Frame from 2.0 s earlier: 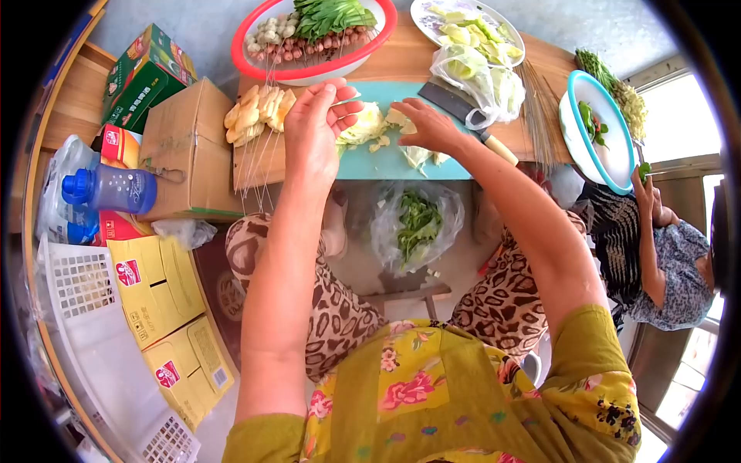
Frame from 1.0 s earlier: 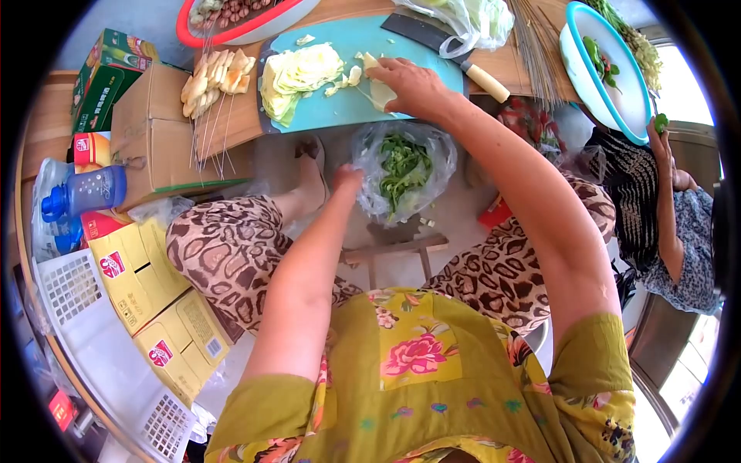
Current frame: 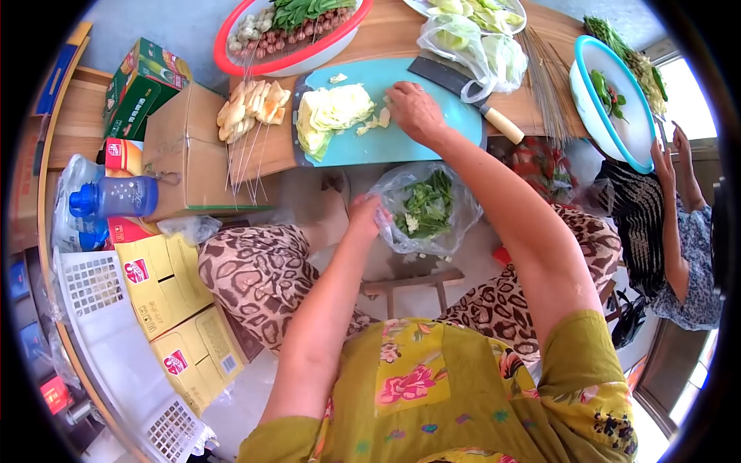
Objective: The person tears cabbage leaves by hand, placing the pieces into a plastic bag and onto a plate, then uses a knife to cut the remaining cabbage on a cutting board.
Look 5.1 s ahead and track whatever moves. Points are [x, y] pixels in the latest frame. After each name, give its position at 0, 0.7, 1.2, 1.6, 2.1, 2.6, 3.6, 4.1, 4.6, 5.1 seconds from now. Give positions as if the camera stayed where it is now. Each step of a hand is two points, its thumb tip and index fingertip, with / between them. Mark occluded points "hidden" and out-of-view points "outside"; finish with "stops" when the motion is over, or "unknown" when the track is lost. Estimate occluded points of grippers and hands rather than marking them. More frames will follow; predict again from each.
pale cabbage wedge: [346, 105] [346, 105] [346, 105] [360, 106] [394, 90] [411, 74] [421, 78] [427, 77] [397, 78] [372, 81]
small cabbage bits: [375, 120] [392, 168] hidden hidden hidden hidden hidden hidden hidden hidden
pale green cabbage leaf: hidden hidden hidden hidden hidden hidden hidden hidden [432, 51] [457, 25]
left hand: [378, 198]/[372, 194] [378, 195]/[375, 194] [374, 175]/[368, 173] [350, 129]/[362, 87] [406, 90]/[392, 61] [390, 41]/[406, 48] [399, 54]/[401, 56] [420, 61]/[418, 59] [410, 76]/[387, 59] [387, 87]/[369, 61]
right hand: [396, 107]/[390, 96] [400, 163]/[401, 160] [443, 132]/[437, 125] [438, 120]/[431, 115] [462, 94]/[460, 87] [438, 126]/[456, 93] [466, 86]/[463, 76] [456, 74]/[458, 73] [456, 46]/[454, 43] [498, 25]/[493, 27]

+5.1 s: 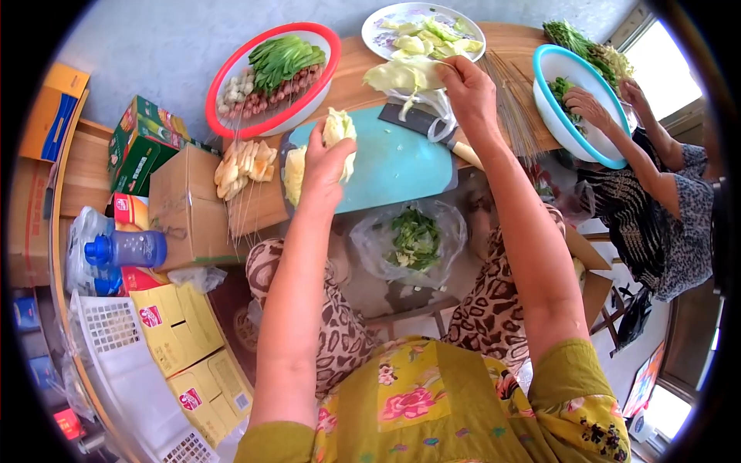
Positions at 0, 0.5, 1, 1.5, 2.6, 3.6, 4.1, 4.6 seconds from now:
pale cabbage wedge: [340, 140] [332, 139] [334, 138] [331, 137] [362, 141] [364, 134] [372, 137] [353, 127]
pale green cabbage leaf: [404, 76] [398, 52] [467, 27] stops
small cabbage leaf scrap: hidden [423, 146] [410, 168] [397, 192] hidden hidden hidden hidden
left hand: [354, 144]/[337, 120] [338, 138]/[329, 117] [314, 115]/[335, 113] [309, 119]/[335, 113] [349, 120]/[354, 119] [371, 130]/[339, 110] [370, 132]/[350, 106] [346, 125]/[320, 107]
right hand: [441, 67]/[439, 69] [439, 61]/[424, 58] [417, 138]/[416, 138] [407, 164]/[405, 172] [401, 139]/[402, 135] [386, 125]/[392, 116] [396, 115]/[394, 115] [399, 107]/[397, 108]

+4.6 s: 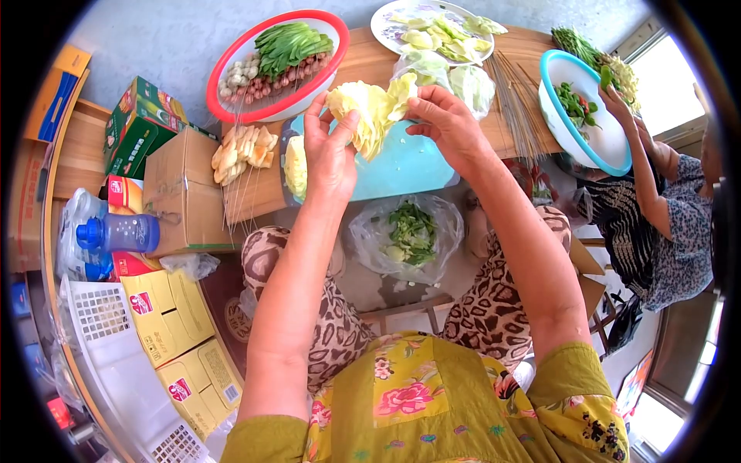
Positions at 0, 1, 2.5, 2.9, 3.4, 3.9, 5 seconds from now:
pale cabbage wedge: [364, 115] [347, 116] [374, 115] [378, 116] [359, 124] [365, 132] [379, 131]
left hand: [355, 113]/[329, 93] [346, 114]/[305, 97] [360, 110]/[350, 90] [375, 118]/[360, 91] [359, 124]/[341, 104] [366, 133]/[345, 111] [383, 133]/[370, 107]
right hand: [411, 99]/[408, 100] [411, 108]/[409, 106] [391, 119]/[396, 118] [395, 118]/[399, 114] [384, 150]/[392, 134] [406, 135]/[409, 126] [406, 129]/[409, 117]

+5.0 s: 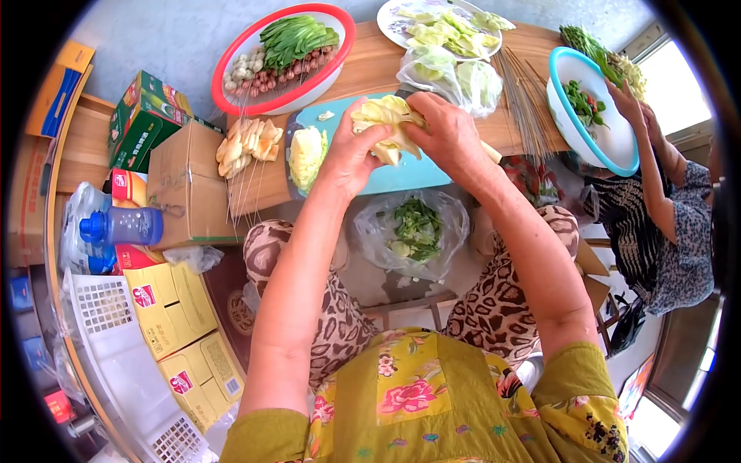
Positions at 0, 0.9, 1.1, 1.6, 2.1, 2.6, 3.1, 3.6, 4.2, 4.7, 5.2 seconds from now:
pale cabbage wedge: [384, 125] [388, 123] [386, 122] [363, 122] [363, 139] [364, 131] [367, 143] [362, 136] [350, 133] [350, 127] [376, 123]
clump of yellow cabbage leaves: hidden hidden hidden [408, 98] [402, 103] [388, 117] [395, 131] [389, 117] [390, 111] [419, 28] [419, 28]
left hand: [389, 127]/[376, 101] [395, 137]/[374, 105] [400, 135]/[378, 109] [395, 118]/[361, 94] [384, 111]/[369, 115] [392, 131]/[378, 121] [398, 143]/[387, 132] [397, 133]/[382, 122] [371, 115]/[365, 112] [324, 105]/[347, 93] [356, 105]/[364, 102]
right hand: [412, 123]/[415, 111] [418, 119]/[424, 111] [420, 113]/[427, 109] [425, 103]/[422, 104] [419, 109]/[426, 109] [413, 117]/[420, 106] [445, 91]/[449, 83] [447, 97]/[441, 86] [399, 118]/[392, 108] [441, 47]/[435, 50] [391, 132]/[390, 126]

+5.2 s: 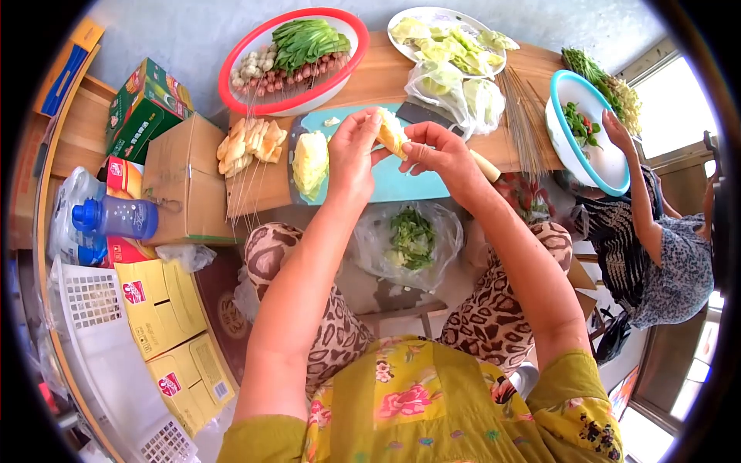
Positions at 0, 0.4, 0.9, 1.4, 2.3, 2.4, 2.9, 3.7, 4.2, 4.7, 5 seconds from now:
pale cabbage wedge: [390, 133] [398, 133] [396, 134] [396, 143] [379, 140] [383, 141] [424, 205] hidden hidden hidden hidden
small yellow cabbage leaf: hidden hidden hidden hidden hidden hidden [361, 74] [366, 64] [421, 29] hidden hidden
left hand: [374, 115]/[380, 112] [404, 134]/[390, 107] [402, 137]/[390, 111] [393, 147]/[393, 121] [360, 120]/[376, 118] [361, 117]/[379, 117] [405, 191]/[399, 191] [360, 150]/[356, 137] [369, 158]/[366, 143] [286, 139]/[286, 131] [304, 157]/[295, 152]
right hand: [405, 144]/[403, 138] [410, 144]/[411, 142] [407, 147]/[411, 144] [414, 151]/[418, 144] [424, 115]/[418, 92] [397, 161]/[391, 130] [425, 207]/[423, 205] [375, 88]/[374, 85] [434, 54]/[432, 49] [355, 160]/[351, 152] [328, 163]/[329, 153]

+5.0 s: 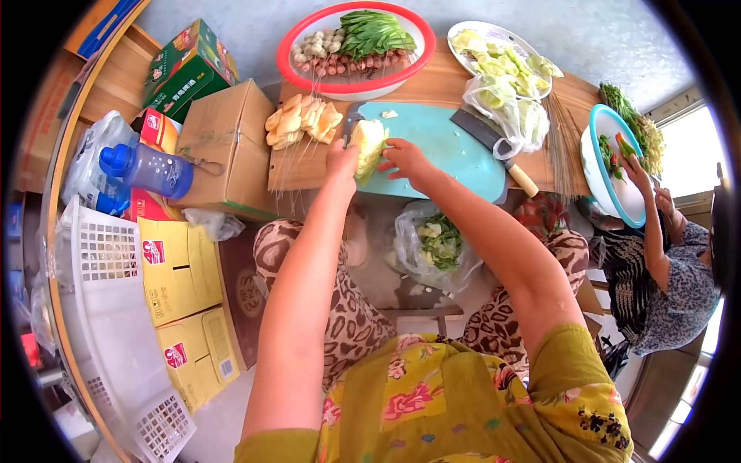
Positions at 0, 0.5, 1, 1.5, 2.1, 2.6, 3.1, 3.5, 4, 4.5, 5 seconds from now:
pale green cabbage wedge: [368, 148] [409, 132] [421, 121] [435, 121] [438, 119] [442, 125] [441, 133] [432, 131] [434, 149] [420, 131] [409, 127]
left hand: [361, 143]/[350, 137] [406, 141]/[406, 132] [421, 109]/[433, 111] [431, 108]/[446, 111] [448, 112]/[445, 103] [451, 117]/[446, 106] [452, 117]/[450, 107] [441, 115]/[435, 107] [444, 123]/[447, 118] [424, 107]/[433, 105] [398, 95]/[419, 97]
right hand: [384, 153]/[383, 144] [429, 141]/[428, 123] [464, 129]/[463, 115] [479, 124]/[477, 124] [474, 123]/[469, 124] [486, 122]/[484, 126] [492, 118]/[488, 122] [456, 144]/[459, 126] [487, 128]/[482, 120] [507, 131]/[497, 119] [495, 133]/[485, 122]

